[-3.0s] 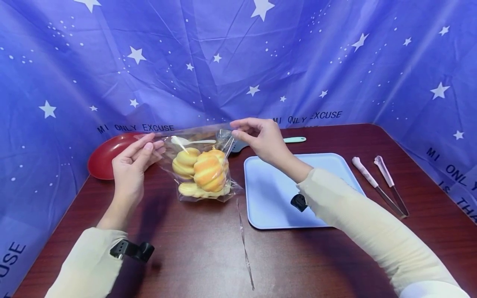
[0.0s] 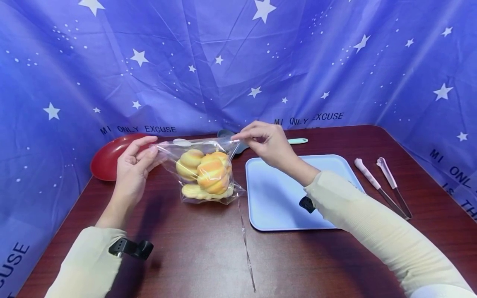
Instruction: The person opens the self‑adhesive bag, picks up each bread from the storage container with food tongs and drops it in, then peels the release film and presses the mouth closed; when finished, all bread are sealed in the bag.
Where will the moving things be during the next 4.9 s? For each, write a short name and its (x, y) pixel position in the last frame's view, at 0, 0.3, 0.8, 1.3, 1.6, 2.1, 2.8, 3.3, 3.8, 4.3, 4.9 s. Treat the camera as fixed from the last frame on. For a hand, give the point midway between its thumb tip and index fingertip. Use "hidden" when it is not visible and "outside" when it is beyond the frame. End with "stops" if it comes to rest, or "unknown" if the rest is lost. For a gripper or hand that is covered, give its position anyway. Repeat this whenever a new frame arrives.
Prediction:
left hand: (158, 143) (158, 142) (160, 142) (157, 138) (155, 139) (158, 139) (167, 151) (167, 151) (162, 147) (163, 146) (159, 147)
right hand: (242, 139) (240, 133) (234, 126) (166, 145) (159, 145) (170, 156) (173, 160) (185, 160) (196, 152) (209, 149) (217, 141)

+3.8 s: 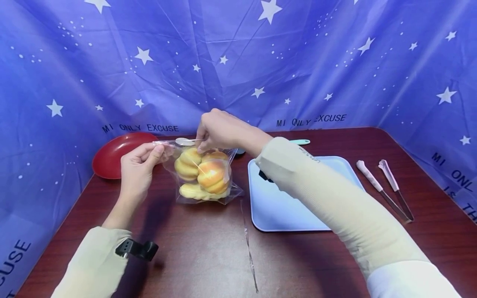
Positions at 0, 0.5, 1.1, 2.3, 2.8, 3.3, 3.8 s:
left hand: (166, 146) (167, 145) (163, 145) (156, 143) (158, 144) stops
right hand: (200, 151) (213, 148) (221, 141) (235, 136) (211, 137) (210, 148) (217, 142)

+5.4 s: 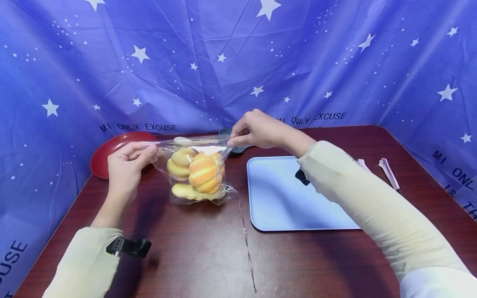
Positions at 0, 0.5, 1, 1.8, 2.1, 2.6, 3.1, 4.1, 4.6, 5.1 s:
clear plastic bag of bread rolls: (196, 171) (197, 170) (200, 173) (198, 173) (196, 172) (197, 173) (198, 173) (200, 175) (200, 174) (206, 177)
left hand: (157, 145) (157, 142) (161, 145) (162, 146) (160, 147) (159, 145) (156, 147) (161, 151) (160, 149) (163, 156)
right hand: (234, 147) (235, 148) (236, 152) (212, 142) (218, 146) (230, 146) (229, 147) (212, 148) (227, 147) (233, 150)

